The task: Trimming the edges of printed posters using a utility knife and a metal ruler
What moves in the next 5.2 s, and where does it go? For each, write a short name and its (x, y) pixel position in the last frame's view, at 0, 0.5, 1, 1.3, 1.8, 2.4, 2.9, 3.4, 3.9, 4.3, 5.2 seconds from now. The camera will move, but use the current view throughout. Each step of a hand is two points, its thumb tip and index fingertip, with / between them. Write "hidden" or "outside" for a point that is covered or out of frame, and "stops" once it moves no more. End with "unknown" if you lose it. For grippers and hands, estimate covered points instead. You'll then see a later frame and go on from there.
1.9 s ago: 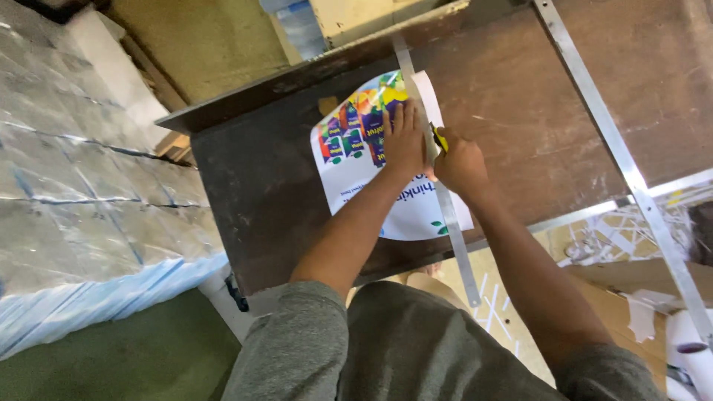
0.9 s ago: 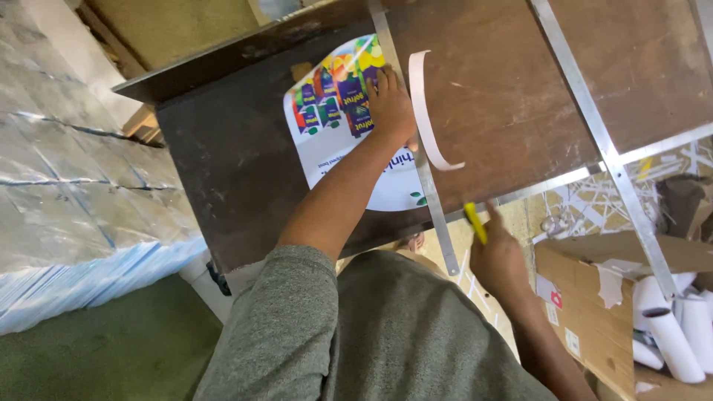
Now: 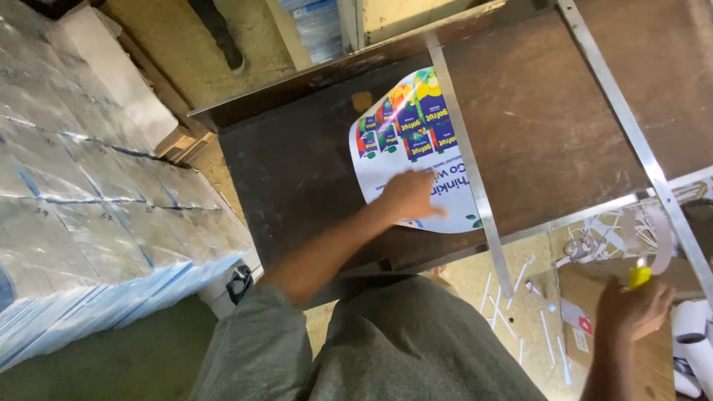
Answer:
yellow utility knife: (639, 275) (542, 251) (521, 268) (565, 296) (631, 338) (699, 381) outside outside outside (557, 234) (529, 251)
short metal ruler: (470, 167) (516, 153) (557, 153) (557, 153) (557, 153) (571, 167) (568, 166) (594, 155) (623, 143) stops
single printed juice poster: (414, 156) (419, 166) (492, 218) (499, 237) (674, 353) outside outside hidden hidden hidden hidden
roll of printed juice posters: hidden hidden hidden hidden hidden outside outside outside outside (548, 143) (503, 174)
left hand: (445, 219)/(432, 182) (395, 230)/(399, 240) (494, 279)/(490, 285) (551, 304)/(548, 296) (712, 397)/(700, 381) (573, 292)/(565, 303) (583, 261)/(590, 261) unknown
right hand: (608, 275)/(634, 278) (534, 245)/(549, 250) (519, 251)/(503, 250) (607, 295)/(578, 280) (706, 397)/(681, 361) outside outside outside outside (562, 230)/(559, 224) (518, 251)/(521, 242)

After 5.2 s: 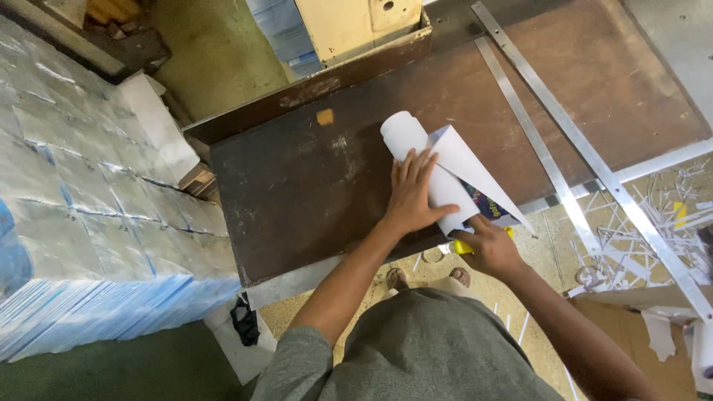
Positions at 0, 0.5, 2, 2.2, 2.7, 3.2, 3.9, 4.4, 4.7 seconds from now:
yellow utility knife: (466, 245) (461, 248) (660, 216) (657, 221) (640, 308) (589, 286) (600, 202) (618, 205) (525, 250)
short metal ruler: (538, 147) (538, 147) (538, 147) (538, 147) (538, 147) (538, 147) (551, 129) (573, 103) (496, 136)
long metal ruler: (602, 173) (602, 173) (605, 163) (604, 161) (560, 171) (538, 188) (548, 196) stops
roll of printed juice posters: (443, 178) (427, 181) (418, 163) (424, 159) (434, 156) (437, 157) (419, 165) (392, 176) (383, 179)
left hand: (461, 210)/(435, 151) (462, 217)/(448, 203) (497, 204)/(513, 157) (526, 176)/(512, 158) (528, 155)/(532, 128) (522, 149)/(515, 139) (458, 161)/(432, 135) (392, 189)/(374, 143) (377, 197)/(360, 144)
right hand: (456, 246)/(456, 236) (460, 247)/(455, 248) (626, 222)/(662, 205) (647, 223)/(660, 218) (626, 306)/(637, 297) (581, 285)/(590, 282) (576, 205)/(606, 187) (607, 200)/(617, 181) (511, 240)/(526, 223)

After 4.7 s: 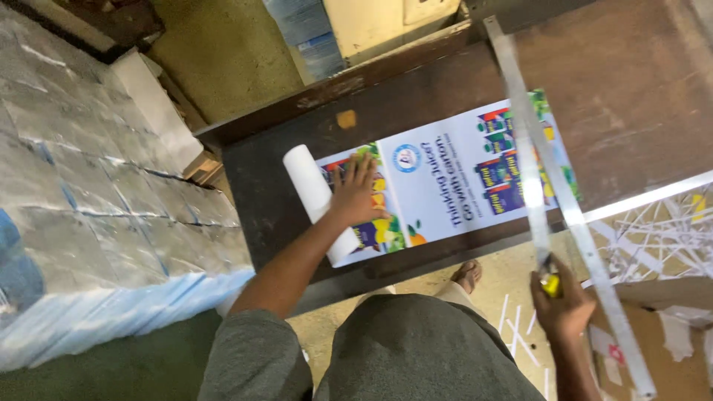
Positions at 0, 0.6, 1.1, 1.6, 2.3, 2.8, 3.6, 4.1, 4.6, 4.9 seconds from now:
yellow utility knife: (550, 285) (421, 284) (436, 276) (435, 268) stops
short metal ruler: (528, 162) (384, 192) (393, 208) stops
left hand: (393, 217)/(374, 159) (381, 199)/(373, 156) (393, 207)/(378, 153) (392, 199)/(376, 152) (395, 203)/(376, 151) stops
right hand: (535, 273)/(553, 257) (412, 281)/(422, 263) (419, 276)/(422, 279) (416, 265)/(419, 269) stops

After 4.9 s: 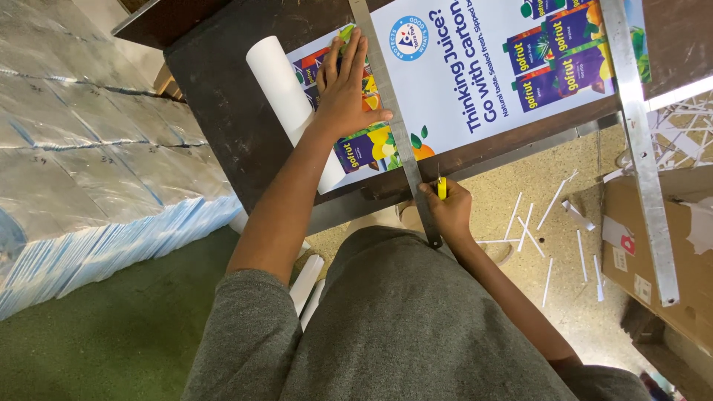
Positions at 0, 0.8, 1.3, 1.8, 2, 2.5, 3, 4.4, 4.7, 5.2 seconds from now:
yellow utility knife: (442, 188) (442, 188) (429, 75) (390, 21) (389, 27) (383, 37) (402, 103) (384, 1) (374, 20) (386, 51)
short metal ruler: (396, 118) (395, 116) (390, 105) (388, 100) (392, 99) (388, 104) (390, 99) (389, 107) (386, 106) (371, 110)
roll of printed juice posters: (390, 96) (389, 95) (384, 90) (383, 87) (385, 90) (381, 92) (331, 103) (321, 106) (320, 107) (306, 114)
left hand: (395, 112)/(364, 39) (395, 114)/(365, 38) (394, 129)/(361, 39) (385, 107)/(366, 40) (397, 121)/(369, 41) (377, 86)/(364, 41) (388, 122)/(363, 39) (392, 135)/(362, 42) (390, 135)/(359, 41) (355, 84)/(351, 48)
right hand: (422, 187)/(427, 194) (423, 187)/(429, 194) (427, 102)/(430, 74) (397, 36)/(397, 9) (395, 40)/(392, 16) (393, 54)/(386, 31) (415, 120)/(404, 96) (384, 18)/outside (383, 36)/(368, 6) (386, 63)/(385, 44)

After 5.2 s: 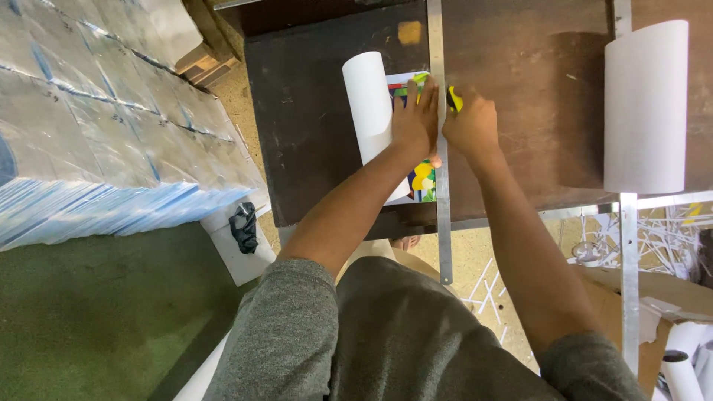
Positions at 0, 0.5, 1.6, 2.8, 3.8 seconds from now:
yellow utility knife: (455, 99) (458, 149) (455, 86) (454, 108) (476, 188)
left hand: (434, 114)/(441, 85) (433, 112)/(443, 87) (432, 131)/(438, 91) (429, 119)/(439, 86) (440, 166)/(440, 87)
right hand: (453, 109)/(455, 94) (456, 159)/(459, 144) (456, 100)/(459, 83) (456, 121)/(455, 104) (476, 206)/(482, 188)

